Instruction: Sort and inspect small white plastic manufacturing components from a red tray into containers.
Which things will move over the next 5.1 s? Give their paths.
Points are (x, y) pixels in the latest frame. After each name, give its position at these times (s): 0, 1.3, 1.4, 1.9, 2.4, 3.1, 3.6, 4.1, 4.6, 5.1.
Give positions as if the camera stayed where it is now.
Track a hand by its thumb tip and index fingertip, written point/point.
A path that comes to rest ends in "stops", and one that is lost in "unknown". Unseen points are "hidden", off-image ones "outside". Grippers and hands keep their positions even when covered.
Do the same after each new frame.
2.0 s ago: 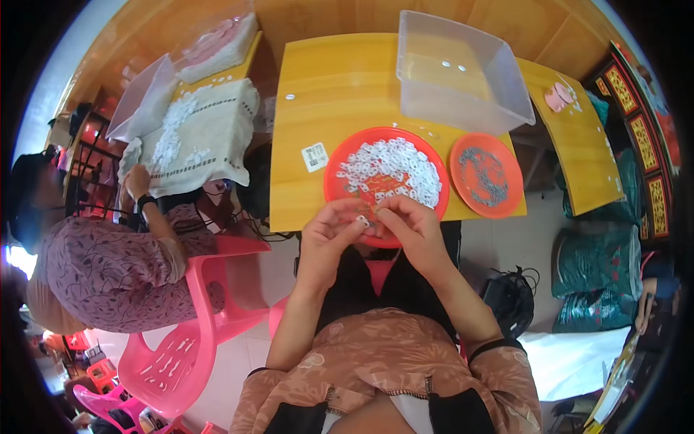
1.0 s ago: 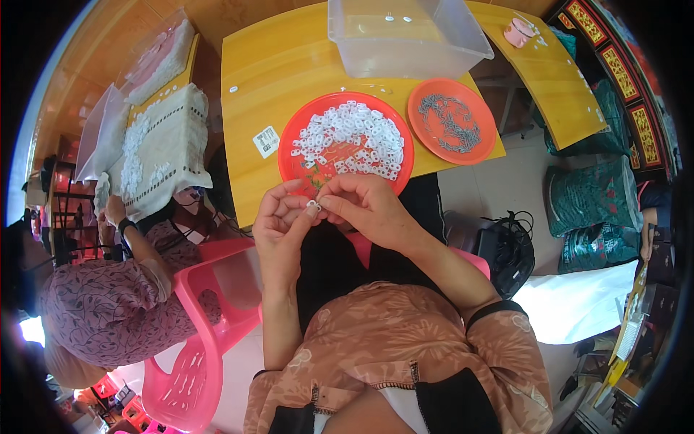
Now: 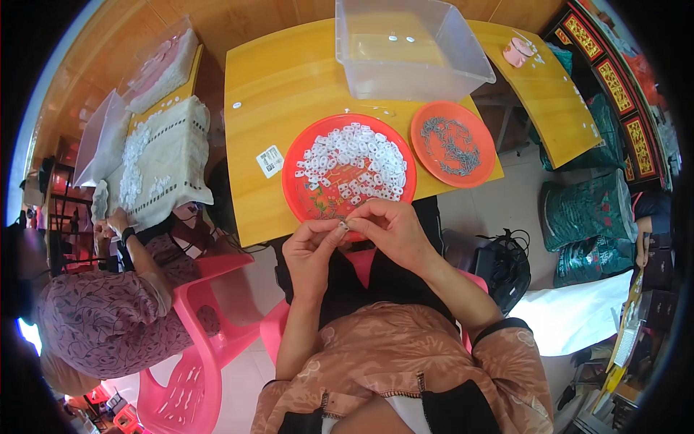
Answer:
small white plastic insert: (344, 225) (320, 218) (317, 219) (304, 217) (313, 197) (311, 209) (310, 208) (307, 207) (309, 206) (312, 216)
white plastic two-hole component: hidden hidden hidden hidden (330, 179) (318, 203) (319, 195) (315, 194) (310, 199) (314, 211)
left hand: (343, 230)/(338, 222) (318, 222)/(315, 214) (315, 221)/(312, 214) (303, 219)/(299, 213) (312, 200)/(307, 186) (310, 212)/(303, 193) (311, 210)/(299, 195) (308, 209)/(297, 196) (310, 210)/(295, 199) (318, 218)/(317, 196)
right hand: (356, 225)/(353, 223) (333, 211)/(332, 208) (333, 206)/(332, 203) (339, 165)/(331, 159) (340, 184)/(327, 169) (329, 203)/(327, 195) (332, 192)/(331, 184) (329, 192)/(328, 184) (324, 200)/(322, 191) (328, 208)/(346, 207)

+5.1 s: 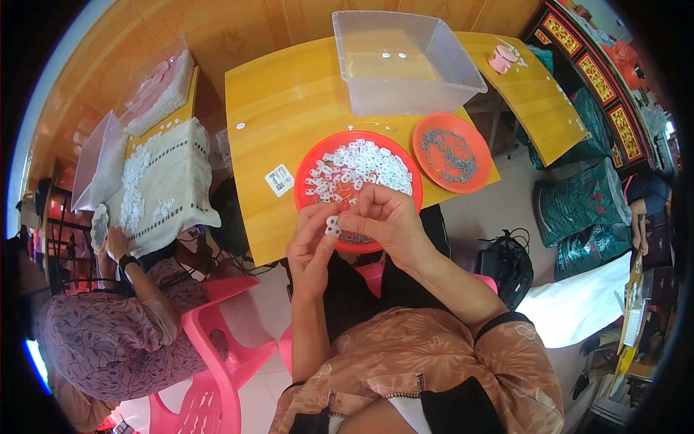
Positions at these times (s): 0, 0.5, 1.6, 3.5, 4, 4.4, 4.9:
white plastic two-hole component: (333, 225) (334, 227) (340, 221) (426, 63) stops
left hand: (338, 231)/(336, 210) (338, 231)/(339, 213) (331, 230)/(337, 206) (292, 219)/(302, 208) (287, 218)/(294, 209) (294, 217)/(301, 208) (338, 215)/(332, 199)
right hand: (348, 221)/(366, 218) (348, 218)/(347, 220) (341, 237)/(351, 224) (408, 93)/(412, 110) (373, 178)/(374, 175) (368, 181)/(372, 174) (347, 201)/(354, 207)

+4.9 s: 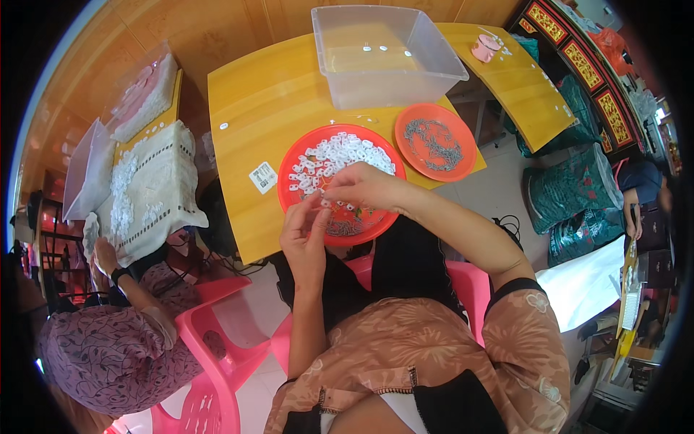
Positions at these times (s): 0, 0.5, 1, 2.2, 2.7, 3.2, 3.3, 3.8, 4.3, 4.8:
small white plastic insert: (325, 203) (272, 215) (280, 218) hidden (308, 211) (313, 212) (314, 211) (315, 209) (330, 213) (297, 207)
left hand: (323, 210)/(316, 194) (266, 214)/(272, 206) (270, 214)/(272, 202) unknown
right hand: (331, 195)/(339, 201) (327, 199)/(329, 199) (339, 202)/(339, 200) (323, 204)/(318, 191) (326, 205)/(323, 193) (329, 208)/(333, 197) (328, 206)/(334, 196) (334, 208)/(332, 203) (343, 213)/(341, 211) (317, 164)/(321, 160)

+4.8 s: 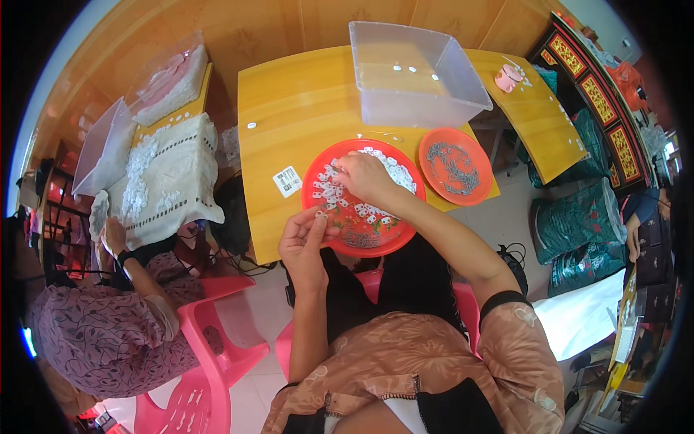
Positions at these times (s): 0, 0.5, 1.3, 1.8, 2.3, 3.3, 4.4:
small white plastic insert: (321, 215) (321, 214) (337, 222) (337, 223) (339, 223) (343, 223) (313, 242)
white plastic two-hole component: hidden (343, 189) (344, 209) (342, 209) (344, 210) (344, 218) (312, 238)
left hand: (324, 218)/(320, 208) (323, 217)/(321, 208) (339, 224)/(337, 215) (339, 224)/(334, 216) (341, 225)/(336, 217) (343, 227)/(336, 212) (322, 239)/(327, 222)
right hand: (341, 175)/(345, 172) (347, 181)/(339, 180) (358, 214)/(352, 222) (358, 211)/(353, 221) (361, 208)/(357, 220) (356, 221)/(350, 224) (436, 309)/(427, 311)

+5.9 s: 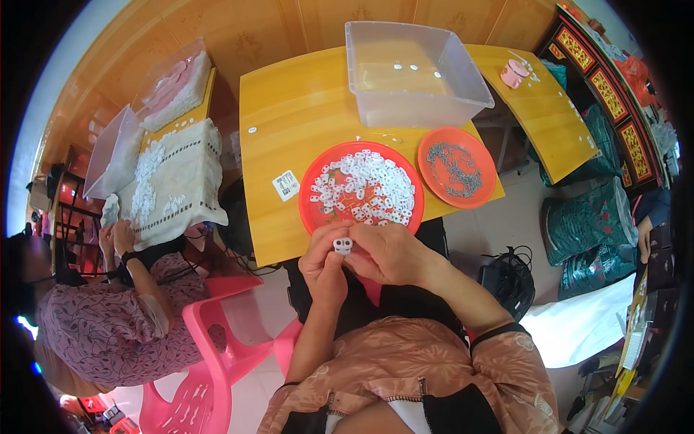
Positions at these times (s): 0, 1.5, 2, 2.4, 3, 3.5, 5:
white plastic two-hole component: (343, 245) (334, 243) (394, 83) (423, 68) stops
small white plastic insert: hidden hidden hidden hidden (343, 215) (333, 230) (323, 228)
left hand: (344, 248)/(347, 230) (329, 249)/(336, 228) (299, 238)/(306, 224) (303, 235)/(309, 223) (341, 235)/(339, 219) (326, 232)/(329, 224) (325, 230)/(326, 226)
right hand: (350, 254)/(358, 242) (351, 244)/(355, 242) (397, 104)/(406, 121) (381, 191)/(385, 188) (355, 215)/(363, 212) (347, 226)/(345, 230) (372, 216)/(375, 211)

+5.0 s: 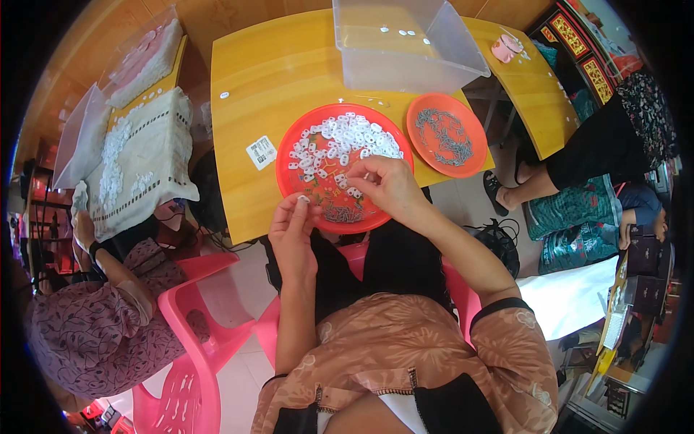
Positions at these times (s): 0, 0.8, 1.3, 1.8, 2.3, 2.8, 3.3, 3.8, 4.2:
small white plastic insert: (303, 200) (302, 199) (304, 199) (305, 199) (310, 201) (315, 202) stops
right hand: (356, 185)/(359, 180) (379, 187)/(381, 186) (372, 209)/(375, 202) (363, 196)/(366, 192) (351, 198)/(357, 194) (333, 201)/(330, 187) (334, 201)/(336, 189) (336, 200)/(342, 188) (336, 199)/(343, 186)

